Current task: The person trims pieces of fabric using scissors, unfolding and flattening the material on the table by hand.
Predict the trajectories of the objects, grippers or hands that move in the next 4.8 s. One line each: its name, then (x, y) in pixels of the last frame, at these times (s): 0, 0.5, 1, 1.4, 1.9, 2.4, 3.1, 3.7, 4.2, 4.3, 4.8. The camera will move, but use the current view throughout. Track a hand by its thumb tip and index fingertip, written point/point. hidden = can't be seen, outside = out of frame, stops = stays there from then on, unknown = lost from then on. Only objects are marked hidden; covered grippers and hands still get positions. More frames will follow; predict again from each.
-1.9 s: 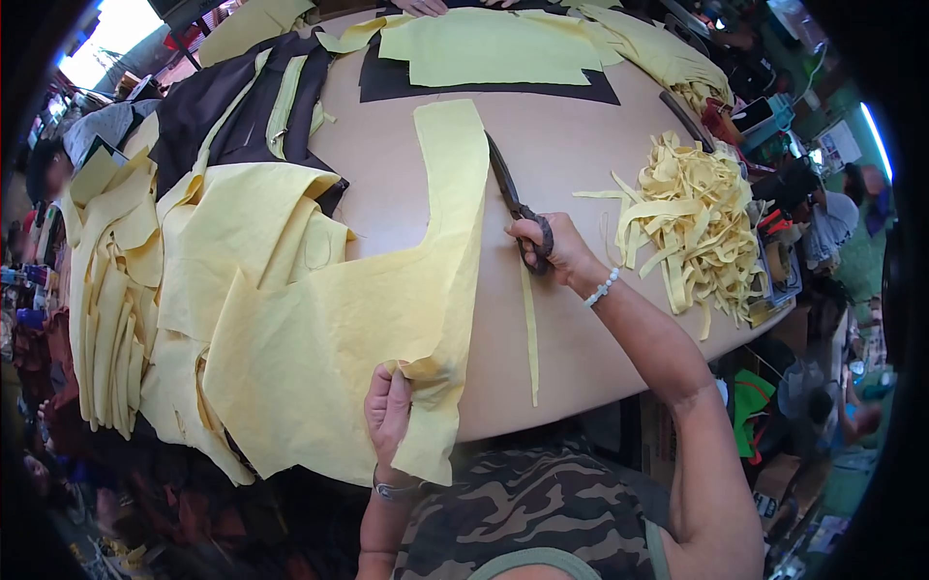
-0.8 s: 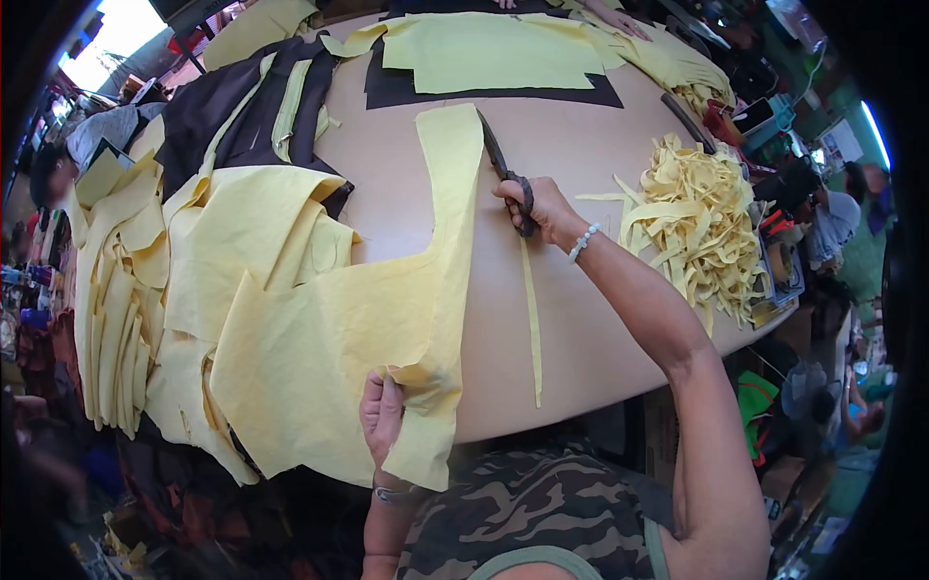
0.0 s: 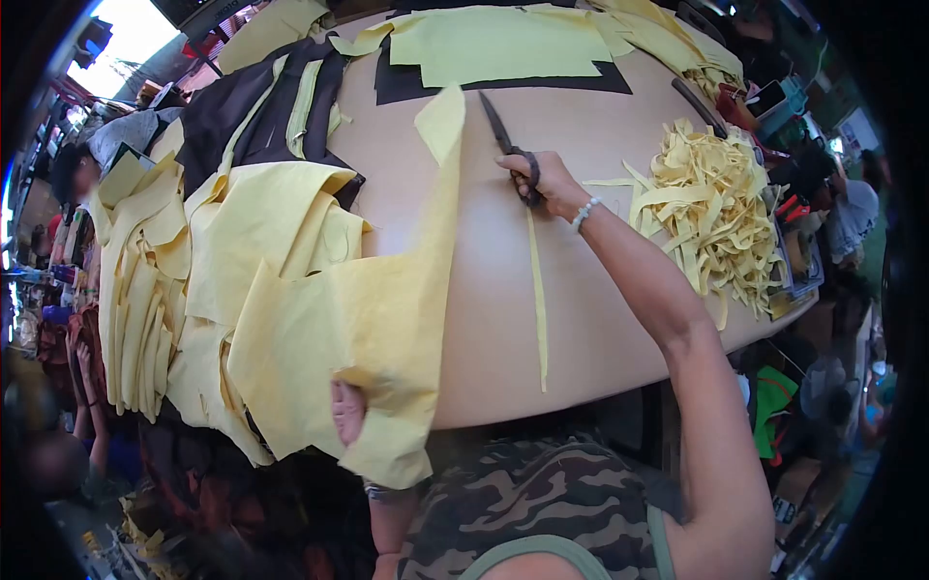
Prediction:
large black scissors: (509, 148) (606, 158) (602, 158) (602, 158) (602, 158) (602, 158) (602, 158) (651, 214) (626, 369) (620, 363) (612, 347)
large yellow fabric panel: (348, 322) (376, 326) (419, 339) (415, 355) (403, 350) (338, 291) (347, 297) (341, 285) stops
long thin yellow fabric strip: (537, 273) (537, 273) (581, 237) hidden hidden hidden hidden hidden hidden hidden hidden
left hand: (335, 388)/(347, 358) (416, 345)/(430, 341) (534, 361)/(511, 316) (447, 364)/(403, 333) (364, 408)/(352, 377) (237, 197)/(246, 182) (548, 303)/(550, 272) (552, 286)/(561, 269) (563, 286)/(564, 279) (562, 292)/(569, 277) (563, 296)/(571, 280)
right hand: (500, 163)/(517, 175) (604, 189)/(618, 192) (577, 192)/(573, 189) (730, 116)/(725, 97) (421, 236)/(417, 204) (538, 270)/(525, 266) (605, 211)/(609, 199) (643, 262)/(649, 259) (626, 424)/(638, 422) (619, 418)/(632, 417) (610, 399)/(627, 403)

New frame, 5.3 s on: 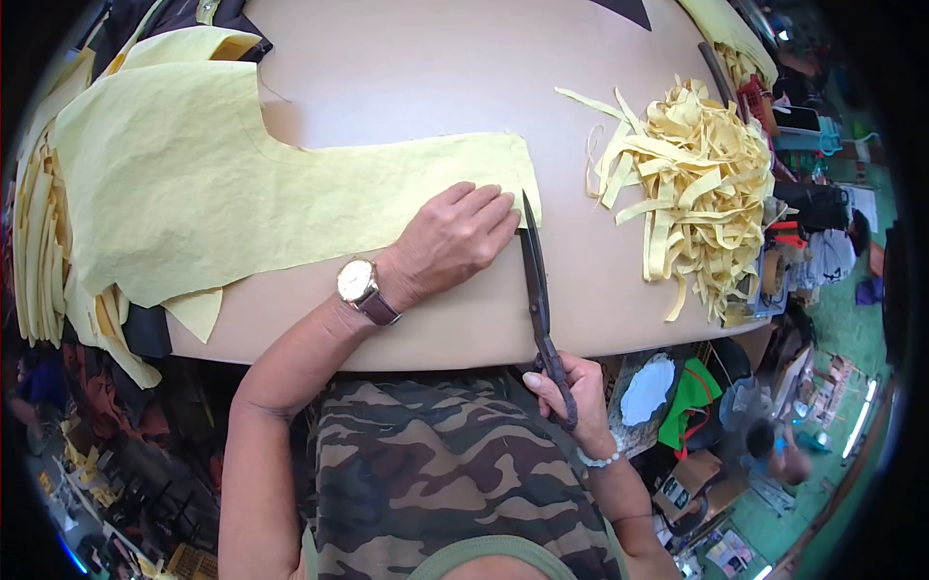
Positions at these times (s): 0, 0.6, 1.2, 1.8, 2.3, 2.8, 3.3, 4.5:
large black scissors: (540, 319) (552, 340) (553, 347) (546, 345) (550, 332) (549, 325) (551, 326) (509, 27)
large yellow fabric panel: (203, 186) (192, 186) (192, 198) (192, 203) (191, 202) (192, 202) (196, 189) (164, 211)
left hand: (493, 231)/(506, 215) (475, 172)/(467, 160) (485, 215)/(513, 200) (480, 219)/(509, 204) (485, 234)/(519, 218) (482, 250)/(516, 235) (477, 251)/(509, 236) (405, 258)/(429, 242)
right hand: (524, 376)/(542, 390) (532, 401)/(556, 410) (536, 413)/(557, 415) (522, 407)/(547, 412) (523, 405)/(540, 396) (509, 392)/(534, 388) (502, 383)/(532, 391) (493, 269)/(494, 215)

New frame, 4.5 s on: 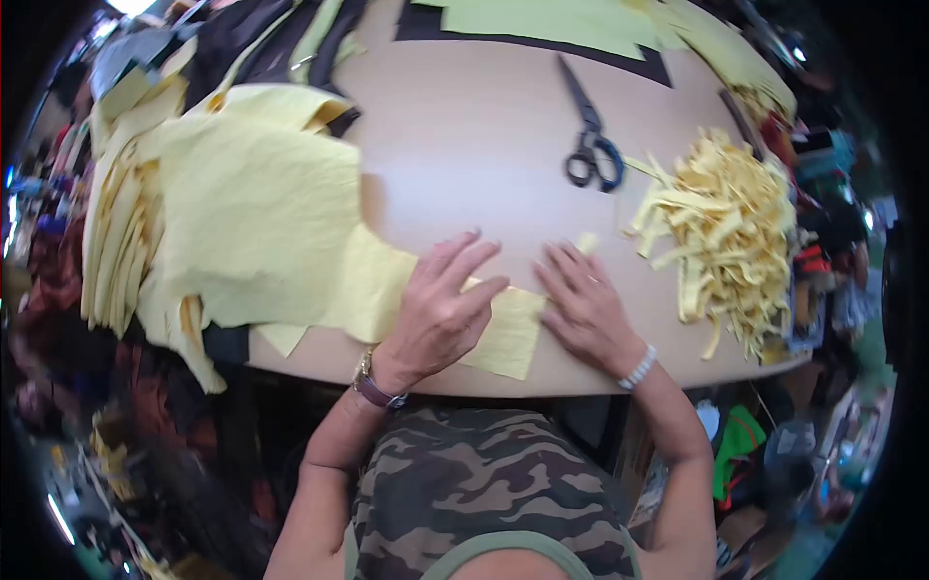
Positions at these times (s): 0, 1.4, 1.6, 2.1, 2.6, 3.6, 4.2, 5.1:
large black scissors: (592, 130) (592, 130) (592, 130) (592, 130) (592, 130) (592, 130) (572, 143) (578, 398)
large yellow fabric panel: (283, 232) (311, 224) (342, 243) (374, 267) (386, 215) (391, 134) (399, 97) (379, 164)
left hand: (477, 293)/(497, 280) (368, 327)/(327, 290) (319, 289)/(260, 251) (322, 251)/(311, 238) (253, 220)/(265, 159) (406, 162)/(399, 126) (410, 140)/(392, 104) (491, 342)/(505, 316)
right hand: (547, 310)/(548, 264) (447, 56)/(462, 24) (445, 94)/(411, 60) (448, 117)/(451, 110) (619, 34)/(628, 36) (576, 147)/(579, 132) (583, 166)/(598, 149) (587, 458)/(609, 452)

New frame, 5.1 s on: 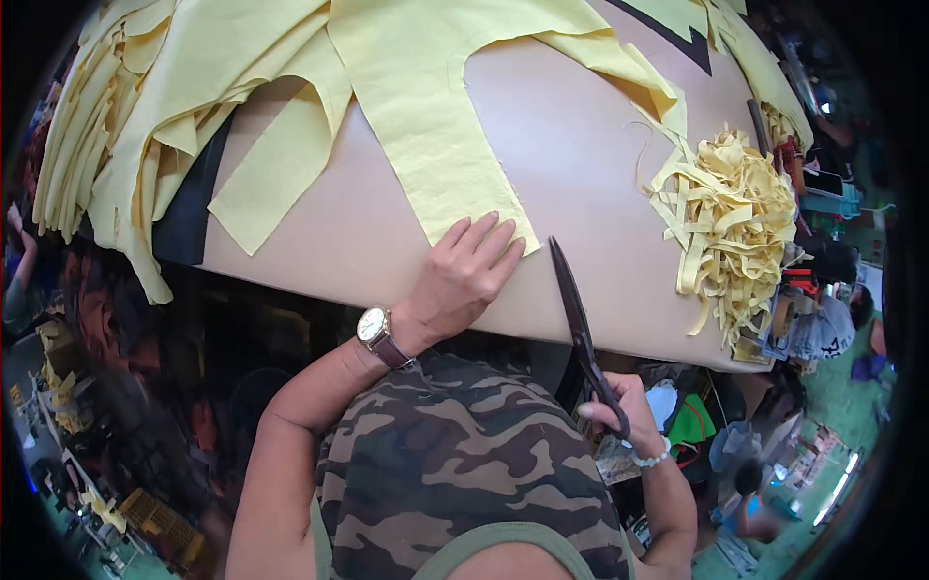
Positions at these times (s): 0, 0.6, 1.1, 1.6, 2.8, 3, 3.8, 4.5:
large black scissors: (584, 345) (554, 309) (554, 312) (555, 314) (549, 304) (550, 307) (542, 302) (533, 293)
large yellow fabric panel: (414, 43) (411, 57) (411, 65) (413, 68) (415, 85) (419, 86) (420, 92) (419, 97)
left hand: (498, 266)/(520, 240) (500, 270)/(520, 245) (504, 273)/(515, 247) (502, 272)/(520, 248) (489, 271)/(515, 235) (488, 271)/(517, 237) (491, 282)/(519, 250) (488, 291)/(519, 262)
right hand: (577, 414)/(597, 411) (556, 397)/(580, 388) (555, 401)/(576, 388) (554, 397)/(580, 394) (552, 373)/(575, 382) (551, 376)/(573, 386) (542, 369)/(564, 378) (534, 357)/(555, 366)

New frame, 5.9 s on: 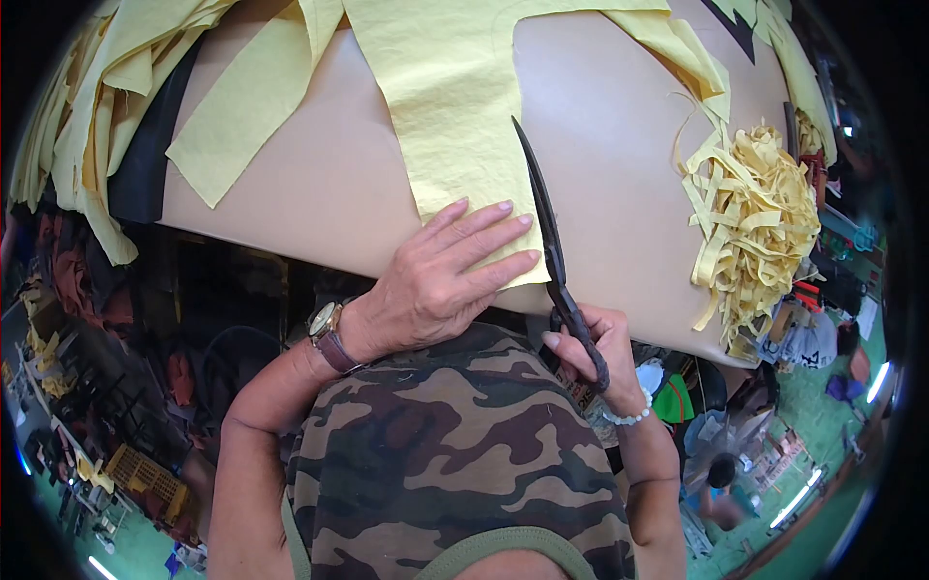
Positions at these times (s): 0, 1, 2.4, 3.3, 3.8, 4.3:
large black scissors: (556, 268) (552, 251) (551, 209) (549, 210) (559, 248) (560, 271)
large yellow fabric panel: (433, 29) (429, 28) outside (424, 2) outside hidden
left hand: (492, 284)/(536, 256) (496, 295)/(534, 266) (488, 314)/(531, 289) (481, 322)/(522, 269) (488, 141)/(478, 39) unknown
right hand: (545, 334)/(563, 347) (538, 319)/(557, 330) (561, 299)/(562, 302) (556, 288)/(565, 301) (548, 305)/(552, 317) (539, 309)/(549, 325)

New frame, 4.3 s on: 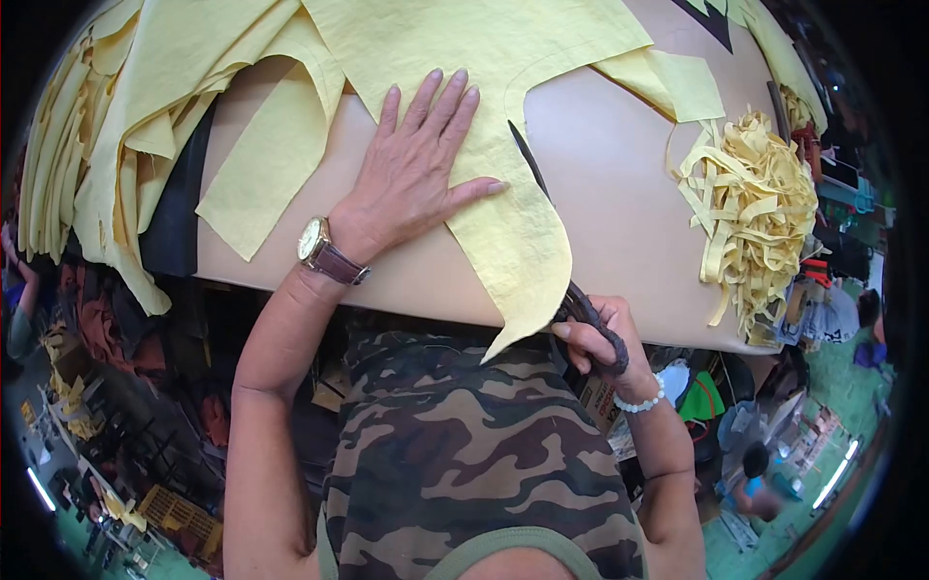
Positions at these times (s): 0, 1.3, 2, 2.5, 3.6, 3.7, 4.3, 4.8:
large black scissors: (572, 290) (548, 251) (567, 288) (587, 302) (586, 302) (585, 297) (583, 295) (583, 333)
large yellow fabric panel: hidden (438, 49) (450, 82) (492, 105) hidden hidden (483, 113) (490, 97)
right hand: (557, 327)/(567, 340) (542, 302)/(548, 316) (552, 341)/(558, 349) (578, 363)/(588, 375) (572, 355)/(576, 364) (574, 353)/(575, 363) (567, 348)/(568, 358) (562, 357)/(558, 366)

